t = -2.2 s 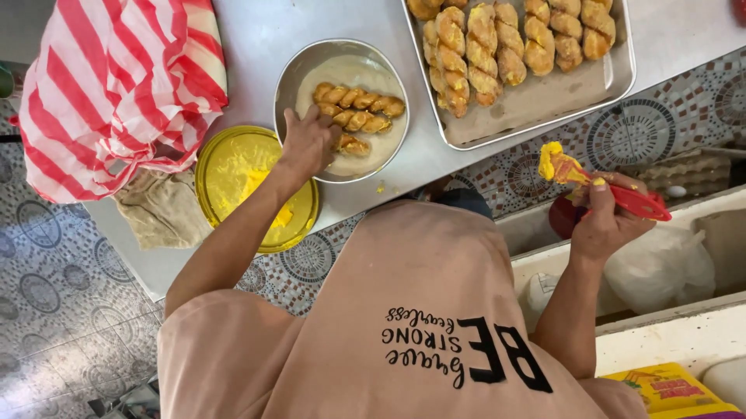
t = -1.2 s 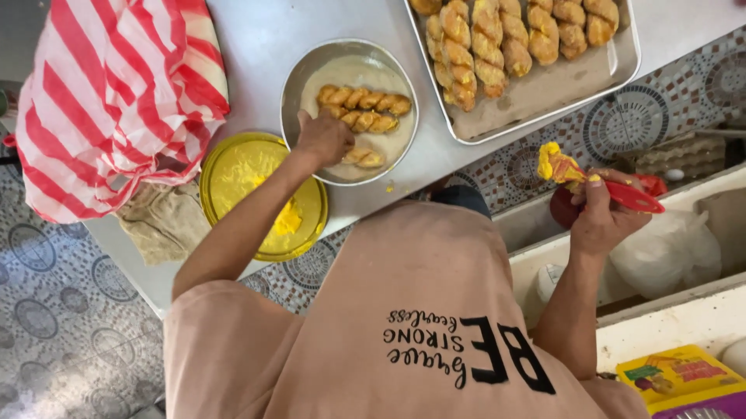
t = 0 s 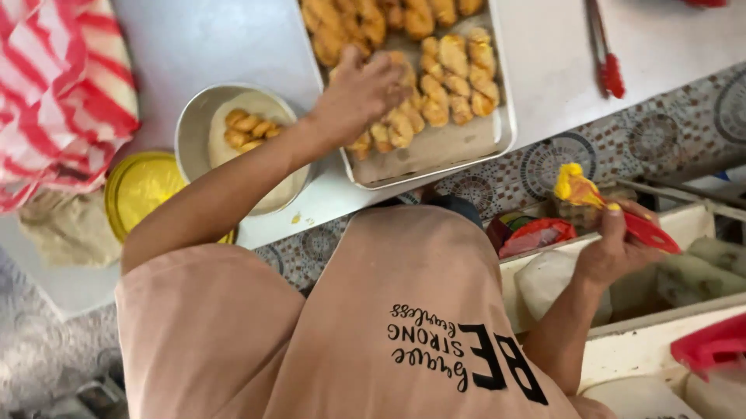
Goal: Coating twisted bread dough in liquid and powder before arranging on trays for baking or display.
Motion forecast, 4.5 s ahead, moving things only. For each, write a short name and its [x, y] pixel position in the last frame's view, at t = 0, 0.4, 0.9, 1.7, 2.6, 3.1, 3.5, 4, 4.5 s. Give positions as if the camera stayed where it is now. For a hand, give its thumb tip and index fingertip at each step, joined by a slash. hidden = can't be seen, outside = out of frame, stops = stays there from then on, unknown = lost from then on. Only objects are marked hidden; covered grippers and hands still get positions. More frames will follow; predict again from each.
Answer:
red pastry brush: [618, 214] [547, 224] [502, 252] [574, 207] [563, 230] [502, 252] [505, 254] [513, 228] [609, 187]
twisted bread: [251, 144] [267, 165] [270, 169] [247, 159] [420, 86] stops
twisted bread: [259, 125] [259, 125] [259, 125] [259, 125] [273, 133] [278, 172] [279, 161] [273, 160] [328, 77]
left hand: [369, 103]/[392, 100] [249, 170]/[260, 162] [257, 163]/[264, 163] [228, 161]/[235, 157] [271, 132]/[281, 129] [278, 174]/[274, 166] [272, 153]/[276, 145] [279, 167]/[272, 155] [335, 101]/[349, 98]
right hand: [613, 212]/[618, 208] [542, 219]/[548, 215] [498, 245]/[502, 245] [568, 203]/[573, 202] [561, 225]/[567, 225] [500, 246]/[505, 246] [502, 247]/[506, 245] [510, 220]/[512, 219] [605, 182]/[606, 182]

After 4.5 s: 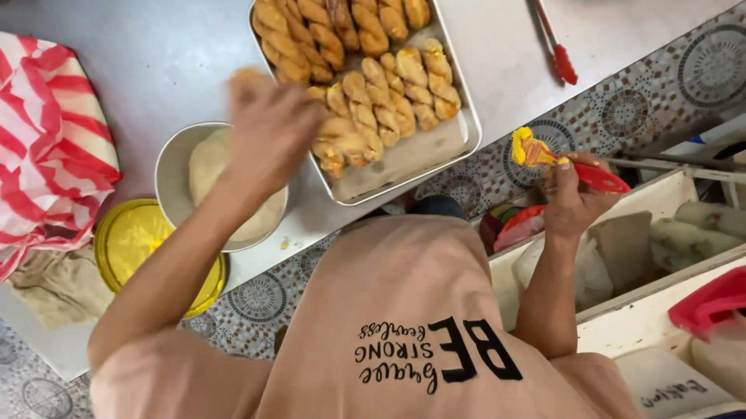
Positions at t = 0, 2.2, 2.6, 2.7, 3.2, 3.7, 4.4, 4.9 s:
red pastry brush: [571, 168] hidden [491, 95] [474, 103] [270, 263] [175, 249] [166, 263] [145, 290]
twisted bread: [286, 102] [427, 89] stops
twisted bread: hidden hidden [157, 112] [158, 113] [120, 153] [136, 298] [166, 292] [173, 275]
twisted bread: hidden outside [165, 144] [175, 150] stops
twisted bread: hidden hidden [172, 92] [182, 111] stops
twisted bread: hidden hidden [141, 89] [156, 116] stops
left hand: [298, 124]/[311, 119] outside [178, 129]/[125, 110] [160, 140]/[133, 121] [105, 179]/[90, 174] [117, 322]/[101, 318] [148, 319]/[133, 315] [152, 306]/[139, 300]

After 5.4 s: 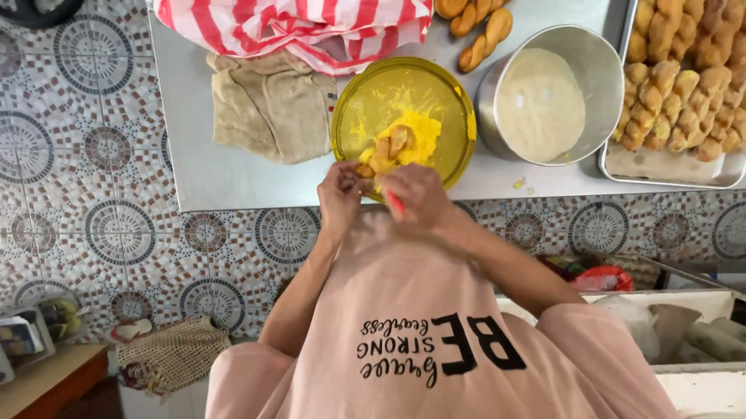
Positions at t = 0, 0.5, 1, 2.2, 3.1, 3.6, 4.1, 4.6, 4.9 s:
red pastry brush: [387, 190] [392, 169] [575, 150] [424, 149] [441, 152] [434, 132] [421, 153] [638, 249] [644, 277]
twisted bread: [384, 151] [378, 143] [424, 128] [551, 95] stops
twisted bread: [485, 41] [485, 41] [485, 41] [382, 168] [393, 161] [379, 151] [374, 153] [526, 132] [559, 115]
left hand: [366, 177]/[357, 164] [363, 173]/[360, 175] [416, 142]/[414, 135] [369, 180]/[362, 161] [362, 177]/[365, 159] [359, 167]/[360, 174] [357, 169]/[360, 176] [483, 97]/[487, 93] [455, 39]/[456, 18]
right hand: [390, 179]/[388, 180] [390, 159]/[388, 158] [565, 145]/[568, 143] [424, 145]/[420, 145] [436, 151]/[430, 151] [431, 134]/[428, 131] [419, 154]/[416, 159] [633, 245]/[631, 244] [637, 275]/[636, 269]

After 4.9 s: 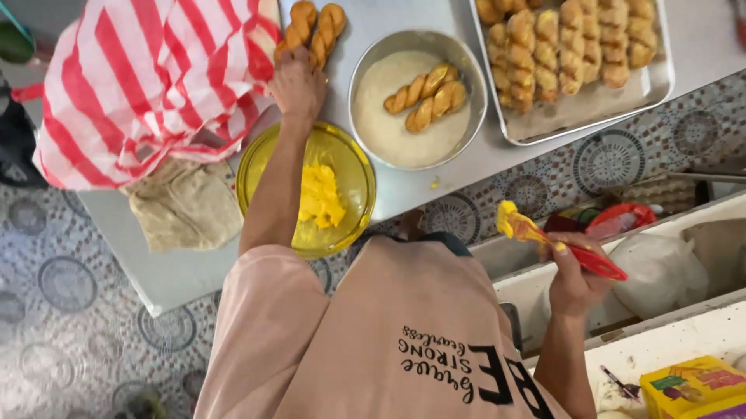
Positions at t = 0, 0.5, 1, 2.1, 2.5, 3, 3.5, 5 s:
red pastry brush: [562, 244] [331, 215] [304, 187] [296, 205] [289, 213] [287, 261] [476, 162] [670, 151]
twisted bread: [323, 40] [292, 217] [293, 208] [280, 221] [293, 214] [296, 218] [313, 211] [417, 141]
left hand: [313, 78]/[301, 62] [267, 235]/[264, 231] [282, 242]/[272, 232] [274, 242]/[265, 236] [280, 238]/[287, 245] [288, 247]/[298, 251] [297, 222]/[293, 244] [416, 143]/[406, 139]
right hand: [554, 244]/[552, 237] [331, 214]/[324, 213] [301, 195]/[300, 194] [296, 206]/[295, 205] [284, 225]/[290, 221] [288, 256]/[289, 255] [466, 163]/[462, 158] [669, 146]/[669, 142]

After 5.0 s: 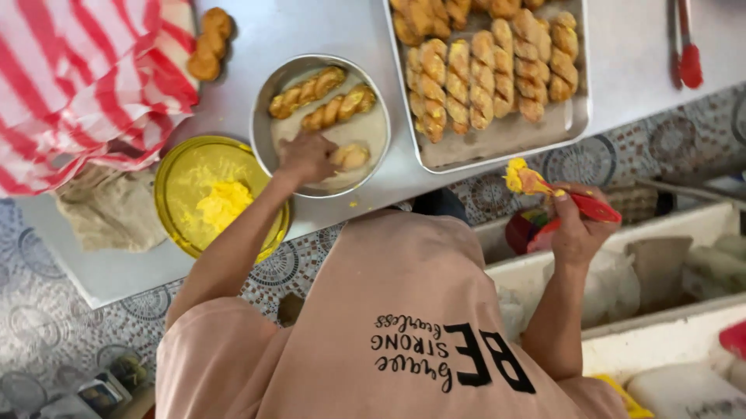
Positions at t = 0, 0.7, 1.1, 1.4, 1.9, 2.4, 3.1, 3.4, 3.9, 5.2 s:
red pastry brush: [563, 196] [729, 164] outside [727, 135] [628, 161] [678, 152] outside [695, 141] [601, 196] outside
twisted bread: [308, 92] [308, 92] [308, 92] [308, 92] [308, 92] [308, 92] [313, 88] [311, 106] [332, 137] [470, 147]
twisted bread: [339, 109] [339, 109] [339, 109] [339, 108] [328, 127] [318, 108] [553, 59] stops
twisted bread: [336, 158] [562, 54] [566, 52] [573, 52] stops
left hand: [336, 158]/[330, 152] [522, 79]/[533, 77] [578, 66]/[541, 58] [343, 117]/[340, 99] [316, 122]/[316, 119] [317, 131]/[303, 120] [320, 97]/[310, 94] [310, 114]/[308, 95] [327, 144]/[332, 132] [466, 157]/[475, 138]
right hand: [562, 191]/[564, 186] [727, 159]/[729, 156] outside [730, 136]/[732, 132] [629, 159]/[632, 158] [678, 147]/[680, 144] outside [694, 144]/[700, 141] [602, 197]/[607, 194] outside

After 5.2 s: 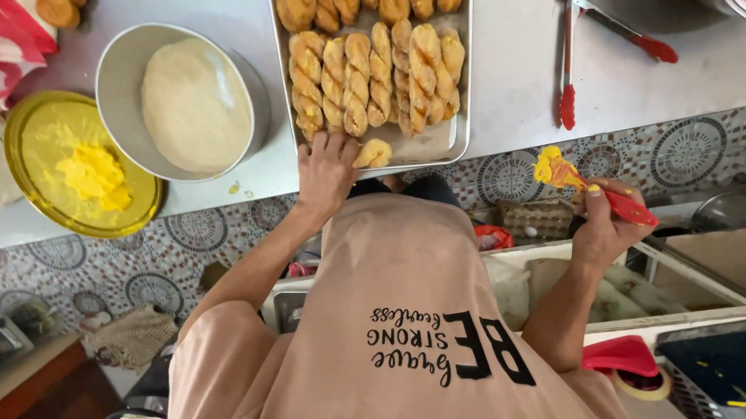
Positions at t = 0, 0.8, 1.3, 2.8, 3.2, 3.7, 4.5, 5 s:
red pastry brush: [596, 191] [508, 209] [186, 231] [104, 155] [58, 190] [66, 183] [439, 249] [465, 244]
twisted bread: [61, 10] outside [5, 120] [79, 185] [83, 187] [74, 185] [199, 105] [223, 128]
left hand: [345, 163]/[350, 146] [97, 22]/[91, 5] [20, 147]/outside [69, 203]/[80, 206] [79, 207]/[84, 213] [75, 207]/[77, 216] [187, 127]/[183, 108] [215, 129]/[218, 109]
right hand: [593, 188]/[596, 187] [505, 209]/[515, 217] [183, 228]/[180, 228] [95, 157]/[100, 157] [55, 192]/[56, 193] [61, 185]/[60, 185] [437, 250]/[441, 250] [466, 244]/[471, 246]

